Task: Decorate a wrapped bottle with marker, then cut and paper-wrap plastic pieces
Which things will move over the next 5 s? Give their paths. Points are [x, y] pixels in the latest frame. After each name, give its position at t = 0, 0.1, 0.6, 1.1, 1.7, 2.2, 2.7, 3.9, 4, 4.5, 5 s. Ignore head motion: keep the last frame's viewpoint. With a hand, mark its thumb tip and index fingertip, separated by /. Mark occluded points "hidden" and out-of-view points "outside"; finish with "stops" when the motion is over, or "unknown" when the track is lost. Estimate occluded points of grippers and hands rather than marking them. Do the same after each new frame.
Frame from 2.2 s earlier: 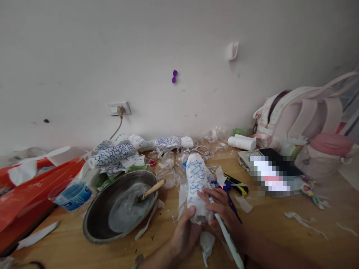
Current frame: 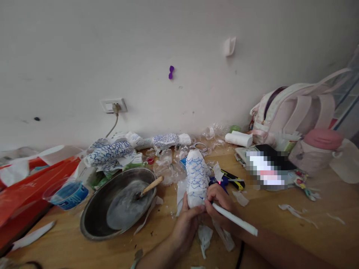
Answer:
white marker with blue tip: [232, 217] [232, 215] [236, 204] [237, 210] [232, 213] [237, 213] [232, 217] [235, 204] [234, 205] [231, 212] [230, 211]
left hand: [205, 206]/[195, 184] [205, 207]/[196, 184] [203, 208]/[198, 187] [204, 208]/[205, 195] [210, 210]/[206, 192] [204, 202]/[207, 196] [205, 203]/[206, 191] [198, 201]/[200, 190] [198, 202]/[199, 191] [199, 203]/[200, 192] [205, 203]/[201, 189]
right hand: [208, 200]/[210, 206] [208, 198]/[210, 204] [213, 190]/[213, 196] [212, 194]/[214, 199] [207, 201]/[210, 204] [216, 199]/[214, 203] [208, 202]/[213, 205] [212, 192]/[216, 198] [211, 193]/[215, 198] [209, 200]/[212, 204] [208, 198]/[211, 201]

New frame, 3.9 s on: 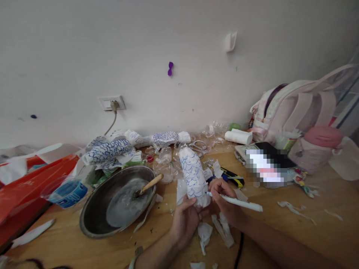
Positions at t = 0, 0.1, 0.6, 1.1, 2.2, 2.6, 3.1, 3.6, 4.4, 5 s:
white marker with blue tip: [234, 201] [233, 202] [231, 209] [229, 209] [233, 200] [231, 204] [233, 204] [233, 192] [239, 199] [222, 201]
left hand: [198, 199]/[200, 188] [198, 199]/[198, 189] [199, 201]/[200, 190] [204, 201]/[201, 186] [197, 201]/[199, 187] [201, 200]/[202, 186] [199, 198]/[202, 195] [198, 200]/[202, 194] [202, 199]/[202, 192] [206, 204]/[193, 188]
right hand: [212, 189]/[216, 195] [211, 190]/[215, 196] [209, 197]/[212, 201] [208, 195]/[211, 199] [210, 189]/[211, 192] [209, 192]/[211, 195] [210, 193]/[212, 196] [211, 183]/[214, 189] [217, 180]/[216, 187] [202, 204]/[211, 189]

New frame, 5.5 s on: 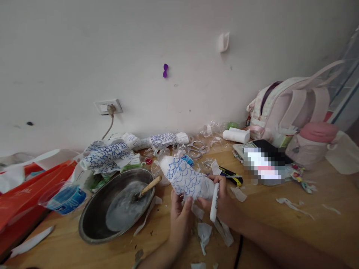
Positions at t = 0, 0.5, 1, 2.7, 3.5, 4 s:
paper-wrapped bottle with blue scale pattern: [187, 179] [185, 180] [187, 182] [185, 184] [177, 201] [177, 202]
white marker with blue tip: [214, 202] [217, 197] [218, 192] [215, 205] [208, 225] [204, 225]
right hand: [201, 198]/[213, 183] [201, 199]/[211, 187] [203, 195]/[211, 186] [201, 203]/[207, 188] [199, 222]/[199, 202] [196, 228]/[196, 202]

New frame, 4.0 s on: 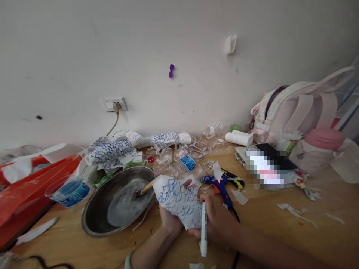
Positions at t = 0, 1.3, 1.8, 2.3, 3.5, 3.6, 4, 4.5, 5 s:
paper-wrapped bottle with blue scale pattern: [178, 201] [178, 203] [195, 182] [195, 179] [196, 179] stops
white marker with blue tip: [204, 226] [205, 232] [219, 208] hidden hidden [233, 224] [228, 226] [238, 214] [237, 213]
left hand: [167, 188]/[181, 185] [172, 187]/[177, 189] [179, 183]/[185, 184] [194, 202]/[190, 185] [196, 198]/[196, 185] [199, 201]/[197, 183] [203, 204]/[197, 181] [198, 203]/[199, 184] [196, 201]/[200, 185]
right hand: [196, 228]/[196, 203] [197, 234]/[197, 207] [203, 203]/[210, 194] unknown

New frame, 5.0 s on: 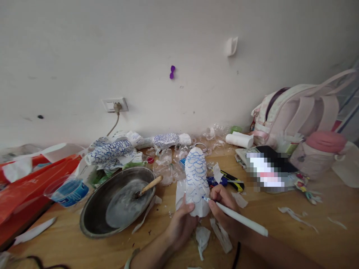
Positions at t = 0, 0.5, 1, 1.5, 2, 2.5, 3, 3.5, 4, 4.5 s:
white marker with blue tip: [236, 216] [230, 226] [228, 229] [235, 212] [235, 219] [233, 223] [237, 206] [230, 224] [233, 220] [235, 212]
left hand: [195, 203]/[199, 187] [198, 205]/[201, 189] [198, 205]/[200, 187] [195, 204]/[202, 193] [195, 203]/[202, 192] [198, 204]/[202, 191] [192, 198]/[201, 195] [200, 202]/[204, 198] [194, 199]/[201, 197] [192, 198]/[198, 194]
right hand: [209, 200]/[214, 204] [207, 205]/[208, 205] [208, 208]/[211, 212] [209, 199]/[214, 203] [209, 203]/[212, 206] [206, 208]/[210, 208] [208, 198]/[213, 201] [207, 205]/[208, 206] [206, 205]/[209, 206] [208, 198]/[212, 198]

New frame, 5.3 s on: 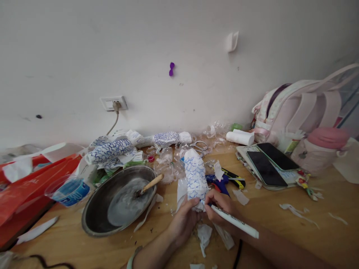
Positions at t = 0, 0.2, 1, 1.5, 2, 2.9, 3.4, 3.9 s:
white marker with blue tip: [231, 220] [232, 220] [230, 197] [228, 220] [229, 214] [232, 204] [230, 208] [229, 192]
left hand: [200, 198]/[202, 195] [197, 196]/[201, 193] [191, 192]/[202, 191] [197, 195]/[201, 191] [192, 192]/[201, 190] [191, 192]/[199, 191] [186, 187]/[198, 188] [183, 186]/[196, 188]
right hand: [207, 207]/[207, 207] [205, 208]/[207, 208] [207, 189]/[211, 198] [207, 203]/[207, 206] unknown

